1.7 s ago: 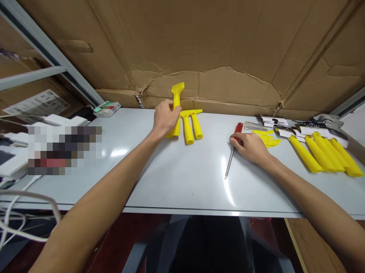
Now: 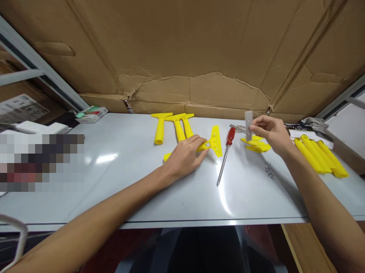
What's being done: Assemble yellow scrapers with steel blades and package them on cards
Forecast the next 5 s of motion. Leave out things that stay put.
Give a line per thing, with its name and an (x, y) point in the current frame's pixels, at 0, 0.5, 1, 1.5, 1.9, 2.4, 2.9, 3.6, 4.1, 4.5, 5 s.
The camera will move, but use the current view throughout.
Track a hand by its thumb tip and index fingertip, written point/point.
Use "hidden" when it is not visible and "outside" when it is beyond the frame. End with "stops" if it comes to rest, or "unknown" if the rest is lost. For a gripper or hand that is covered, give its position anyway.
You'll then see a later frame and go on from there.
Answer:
yellow scraper handle: (197, 149) (196, 151) (195, 152) (191, 154) (190, 156) stops
steel scraper blade: (249, 125) (223, 146) (224, 149) (234, 142) (221, 147) (218, 148) (216, 146) (212, 145) (210, 142) (211, 144) (212, 148)
left hand: (207, 148)/(208, 144) (206, 152)/(209, 144) (211, 155)/(210, 146) (212, 148)/(204, 151) (211, 149)/(204, 155) (211, 148)/(206, 153) (214, 149)/(203, 156) (213, 147)/(203, 155) (211, 143)/(200, 153) (216, 149)/(206, 153) (216, 150)/(207, 152)
right hand: (249, 128)/(252, 127) (223, 149)/(228, 147) (222, 150)/(227, 152) (230, 145)/(236, 149) (219, 156)/(223, 134) (218, 155)/(216, 144) (216, 155)/(219, 159) (213, 157)/(213, 157) (212, 159)/(215, 164) (212, 160)/(216, 167) (270, 146)/(269, 146)

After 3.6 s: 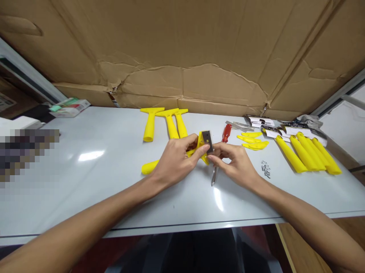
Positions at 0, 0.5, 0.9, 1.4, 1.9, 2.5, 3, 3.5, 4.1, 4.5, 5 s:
steel scraper blade: (208, 143) (205, 140) (206, 142) (208, 147) (206, 144) (206, 146) (211, 153) (211, 155) (206, 150) (207, 150) (208, 142)
yellow clamp plate: (254, 142) (254, 142) (254, 142) (254, 142) (257, 146) (258, 147) (258, 144) (260, 126) (211, 143) (214, 153) (208, 154)
left hand: (208, 145)/(197, 154) (206, 141)/(194, 152) (211, 147)/(200, 151) (211, 148)/(202, 151) (212, 147)/(201, 148) (210, 148)/(199, 151) (213, 154)/(195, 158) (213, 157)/(197, 161) (208, 151)/(196, 156) (208, 151)/(192, 155) (208, 136)/(199, 159)
right hand: (208, 156)/(208, 156) (207, 158)/(211, 164) (207, 159)/(211, 166) (267, 145)/(265, 145) (256, 152)/(253, 144) (263, 152)/(258, 143) (258, 148)/(255, 144) (259, 126)/(262, 127) (224, 152)/(222, 136) (220, 148)/(222, 144) (215, 151)/(215, 147)

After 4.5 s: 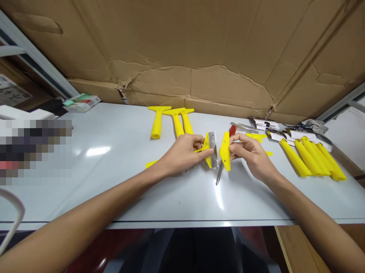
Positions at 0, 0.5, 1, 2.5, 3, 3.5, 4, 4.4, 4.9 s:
yellow scraper handle: (184, 155) (187, 157) (188, 156) (190, 157) (192, 155) stops
steel scraper blade: (213, 149) (215, 141) hidden hidden (225, 151) (224, 150) (224, 150) (223, 148) (223, 146)
yellow clamp plate: (225, 151) (219, 152) (217, 152) (220, 152) (225, 150) (223, 149) (223, 150) (224, 147) (224, 145)
left hand: (214, 151)/(199, 153) (216, 135)/(205, 158) (217, 138)/(210, 158) (217, 153)/(207, 160) (221, 151)/(212, 160) (220, 153)/(212, 158) (218, 152)/(211, 159) (218, 151)/(212, 157) (218, 149)/(210, 158)
right hand: (227, 148)/(227, 145) (221, 151)/(221, 147) (220, 151)/(219, 149) (221, 149)/(220, 144) (222, 152)/(219, 146) (224, 151)/(218, 146) (224, 153)/(216, 144) (225, 152)/(219, 147) (225, 151)/(219, 146)

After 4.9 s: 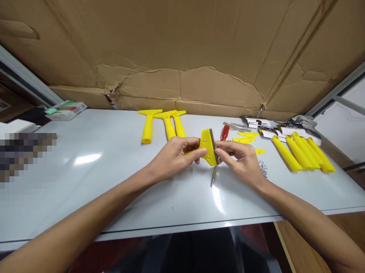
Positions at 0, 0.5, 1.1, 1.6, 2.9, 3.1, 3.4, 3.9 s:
yellow scraper handle: (184, 155) (186, 157) (186, 153) (177, 150) (181, 160) stops
steel scraper blade: (214, 147) (215, 148) (214, 145) (214, 150) (223, 170) stops
yellow clamp plate: (208, 147) (209, 150) (209, 145) (209, 151) (217, 169) (216, 166) (216, 164) (218, 167)
small metal screw: hidden hidden hidden (262, 167) (217, 157) (217, 157) (217, 156) (217, 160)
left hand: (209, 150)/(202, 159) (211, 153)/(203, 162) (210, 149)/(202, 160) (200, 153)/(210, 148) (209, 182)/(208, 177) (209, 181)/(209, 175) (209, 180)/(211, 173) (209, 181)/(213, 174)
right hand: (217, 151)/(211, 147) (209, 158)/(212, 154) (231, 139)/(230, 143) (265, 176)/(260, 163) (219, 157)/(219, 156) (217, 158)/(217, 158) (217, 158)/(217, 159) (216, 161)/(218, 148)

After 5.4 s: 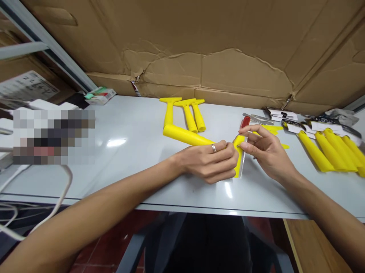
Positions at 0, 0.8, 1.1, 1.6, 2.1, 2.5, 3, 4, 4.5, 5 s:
yellow scraper handle: (202, 143) (201, 143) (201, 143) (201, 142) (197, 144) (198, 143) (199, 139) (197, 139) (206, 144) (209, 146)
steel scraper blade: (243, 159) (243, 158) (243, 159) (242, 158) (242, 157) (243, 157) (244, 150) (242, 149) (236, 128) (241, 142)
yellow clamp plate: (238, 156) (238, 156) (238, 156) (237, 154) (237, 154) (237, 156) (237, 149) (235, 149) (229, 130) (235, 142)
small metal screw: (238, 146) (239, 145) (239, 145) (238, 146) (237, 146) (239, 146) (236, 140) (232, 138) (224, 121) (232, 135)
left hand: (235, 167)/(228, 162) (233, 167)/(229, 162) (231, 167)/(228, 163) (229, 164)/(228, 159) (231, 167)/(233, 160) (230, 164)/(229, 161) (230, 155)/(228, 156) (228, 154)/(224, 156) (232, 136)/(225, 135) (237, 146)/(231, 155)
right hand: (242, 144)/(242, 135) (240, 145)/(243, 134) (239, 146)/(244, 133) (241, 147)/(238, 147) (238, 147)/(240, 144) (241, 148)/(244, 138) (256, 135)/(255, 137) (242, 145)/(241, 155) (249, 136)/(243, 136) (244, 142)/(241, 148)

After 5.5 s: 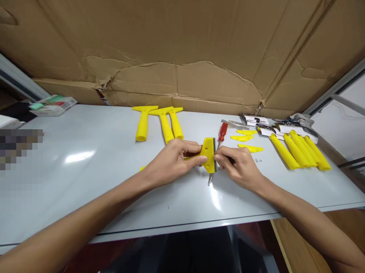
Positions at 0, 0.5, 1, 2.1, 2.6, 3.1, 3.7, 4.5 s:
yellow scraper handle: (180, 162) (180, 155) (180, 155) (172, 154) (169, 152) (170, 151) (170, 148) (181, 162)
steel scraper blade: (215, 155) (209, 145) (209, 143) (220, 167) (216, 159) (210, 148) (203, 136) (212, 162)
yellow clamp plate: (208, 155) (203, 145) (203, 144) (212, 162) (210, 159) (210, 147) (198, 137) (206, 161)
small metal screw: (206, 149) (199, 138) (199, 137) hidden hidden hidden hidden hidden
small metal screw: hidden hidden hidden hidden hidden hidden (246, 161) (207, 157)
left hand: (208, 157)/(189, 167) (203, 148)/(196, 161) (203, 149)/(198, 160) (200, 171)/(208, 165) (202, 162)/(209, 159) (197, 150)/(207, 146) (192, 143)/(194, 135) (208, 166)/(207, 157)
right hand: (215, 156)/(222, 166) (223, 148)/(220, 145) (213, 157)/(217, 161) (212, 170)/(212, 168) (213, 164)/(211, 164) (223, 155)/(220, 136) (249, 161)/(247, 161) (211, 161)/(208, 158)

